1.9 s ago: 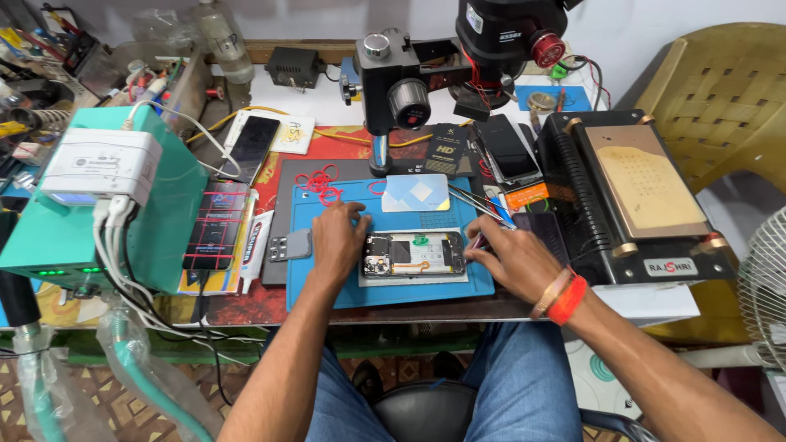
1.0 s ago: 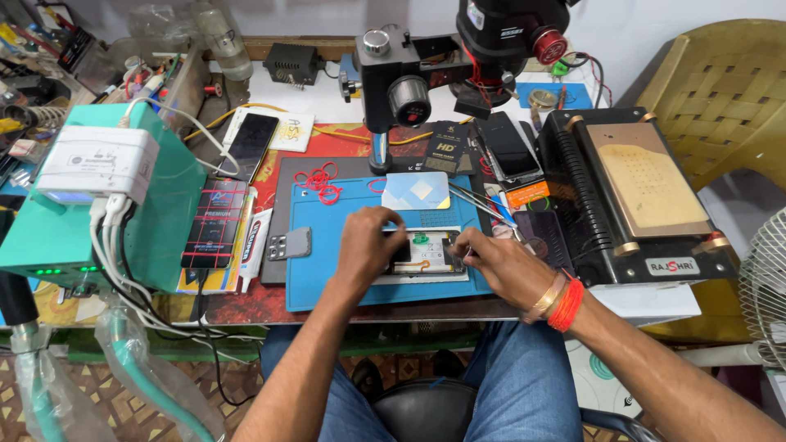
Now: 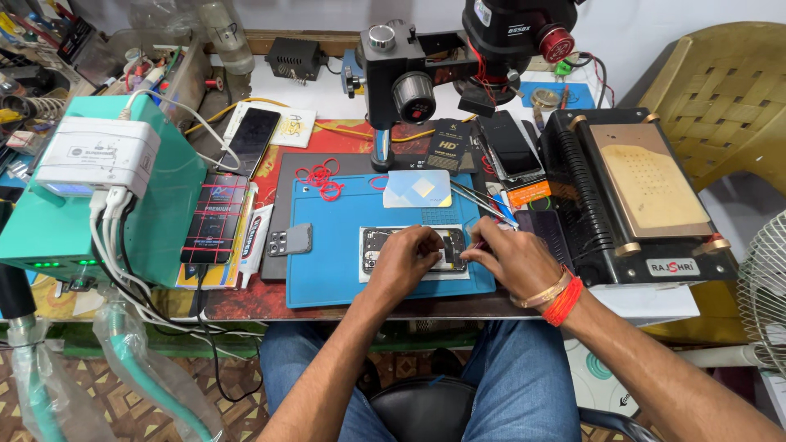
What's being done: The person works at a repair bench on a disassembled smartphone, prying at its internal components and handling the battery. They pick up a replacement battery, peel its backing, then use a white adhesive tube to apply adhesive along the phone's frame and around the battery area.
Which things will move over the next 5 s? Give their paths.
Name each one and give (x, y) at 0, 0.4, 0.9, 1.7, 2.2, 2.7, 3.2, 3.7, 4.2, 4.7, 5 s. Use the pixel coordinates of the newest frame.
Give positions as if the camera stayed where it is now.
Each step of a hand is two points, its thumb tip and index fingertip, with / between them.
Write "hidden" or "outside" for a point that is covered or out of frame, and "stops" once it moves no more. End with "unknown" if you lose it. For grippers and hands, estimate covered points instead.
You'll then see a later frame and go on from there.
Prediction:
purple precision screwdriver: (473, 244) (479, 244) (489, 224) (485, 213) (474, 216) (468, 219) (462, 221) (470, 218) (479, 214) (468, 217) (471, 216)
left hand: (438, 257)/(438, 245) (439, 259)/(440, 244) (451, 260)/(448, 220) (450, 247)/(446, 211) (441, 250)/(447, 214) (434, 262)/(449, 219) (438, 261)/(449, 213) (368, 249)/(348, 210) (388, 286)/(369, 223) stops
right hand: (467, 253)/(480, 236) (468, 254)/(483, 236) (479, 230)/(492, 206) (477, 219)/(490, 192) (467, 224)/(472, 203) (464, 228)/(466, 209) (463, 230)/(459, 207) (463, 226)/(466, 211) (463, 226)/(478, 209) (463, 226)/(467, 214) (463, 222)/(469, 209)

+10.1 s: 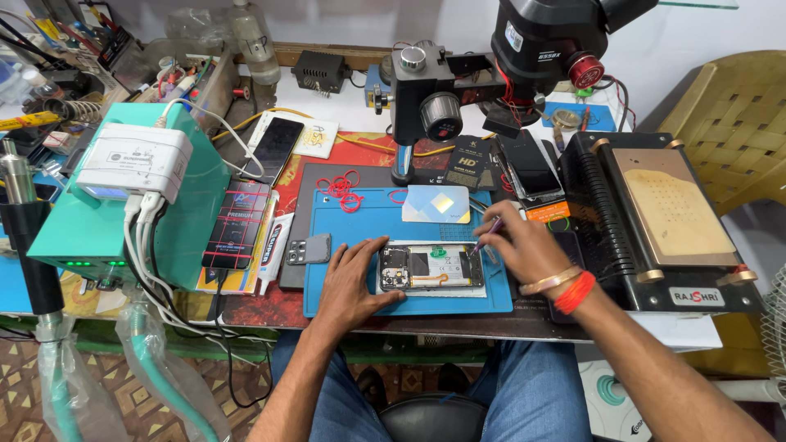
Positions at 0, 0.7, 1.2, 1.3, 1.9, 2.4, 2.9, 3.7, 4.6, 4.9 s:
purple precision screwdriver: (490, 232) (517, 266) (520, 267) stops
thin metal-handled brush tool: hidden hidden hidden hidden hidden hidden (557, 192) (522, 326) (527, 324) (540, 330)
left hand: (403, 299)/(383, 237) (403, 298)/(386, 239) (403, 297)/(390, 243) (404, 296)/(391, 243) (406, 298)/(392, 243) (420, 305)/(403, 237) (423, 305)/(441, 245) (437, 315)/(431, 253) (441, 309)/(438, 258) (442, 309)/(437, 258)
right hand: (484, 234)/(488, 218) (525, 262)/(519, 252) (513, 245)/(512, 234) (501, 235)/(503, 221) (500, 226)/(509, 225) (534, 235)/(529, 226) (543, 227)/(542, 229) (488, 297)/(473, 277) (489, 298)/(472, 271) (497, 301)/(478, 276)

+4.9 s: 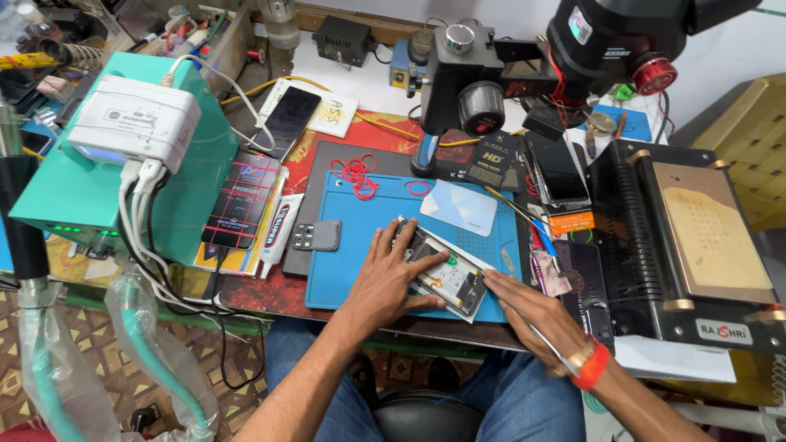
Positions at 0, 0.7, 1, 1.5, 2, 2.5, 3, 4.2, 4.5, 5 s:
thin metal-handled brush tool: (544, 340) (520, 320) (528, 325) (512, 311) (517, 313) (529, 324) (532, 324) (513, 311) (507, 306) (514, 313)
right hand: (502, 304)/(486, 277) (482, 287)/(466, 261) (483, 290)/(467, 263) (474, 281)/(457, 254) (476, 283)/(459, 256) (489, 292)/(471, 265) (486, 291)/(469, 262) (476, 283)/(458, 256) (465, 276)/(450, 248) (476, 282)/(457, 255)

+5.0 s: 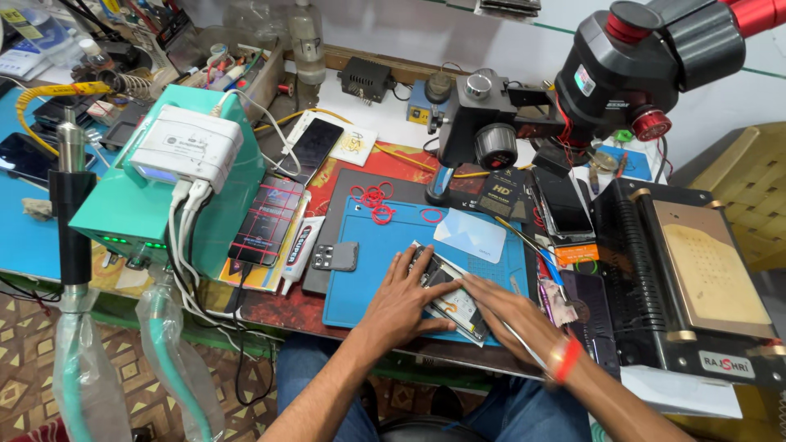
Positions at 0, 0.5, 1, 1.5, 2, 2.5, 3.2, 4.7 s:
thin metal-handled brush tool: (521, 341) (509, 330) (491, 313) (514, 324) (479, 277) (453, 241) (458, 242) (531, 268)
left hand: (456, 329)/(460, 280) (455, 329)/(458, 282) (456, 326)/(456, 282) (456, 327)/(460, 280) (450, 331)/(446, 258) (449, 328)/(434, 246) (448, 329)/(424, 239) (438, 328)/(430, 255)
right hand: (483, 309)/(465, 282) (472, 300)/(460, 275) (456, 288)/(442, 264) (478, 299)/(463, 272) (530, 297)/(525, 309) (441, 262)/(453, 264) (449, 269)/(459, 271) (538, 285)/(539, 268)

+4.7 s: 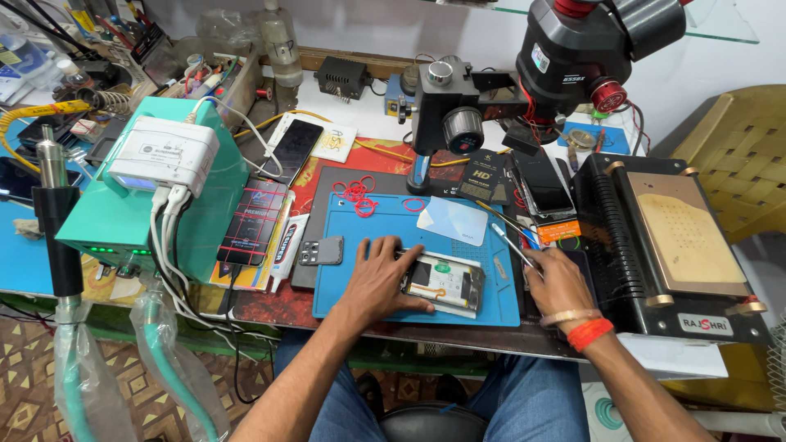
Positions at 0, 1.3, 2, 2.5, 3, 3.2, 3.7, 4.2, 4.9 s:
geometric-patterned phone back cover: (453, 221) (453, 221) (462, 222) (508, 244) (452, 272) (451, 269) (462, 263) (440, 275) (435, 275)
left hand: (433, 316)/(420, 246) (417, 310)/(413, 230) (397, 315)/(407, 249) (405, 314)/(408, 250) (420, 311)/(414, 246) (414, 313)/(411, 246) (427, 295)/(425, 239) (410, 303)/(420, 251) (417, 305)/(422, 271)
right hand: (528, 267)/(529, 250) (482, 247)/(490, 220) (476, 235)/(489, 212) (513, 252)/(510, 243) (455, 306)/(461, 248) (449, 298)/(460, 244) (461, 296)/(469, 242) (446, 309)/(442, 266) (473, 301)/(467, 272)

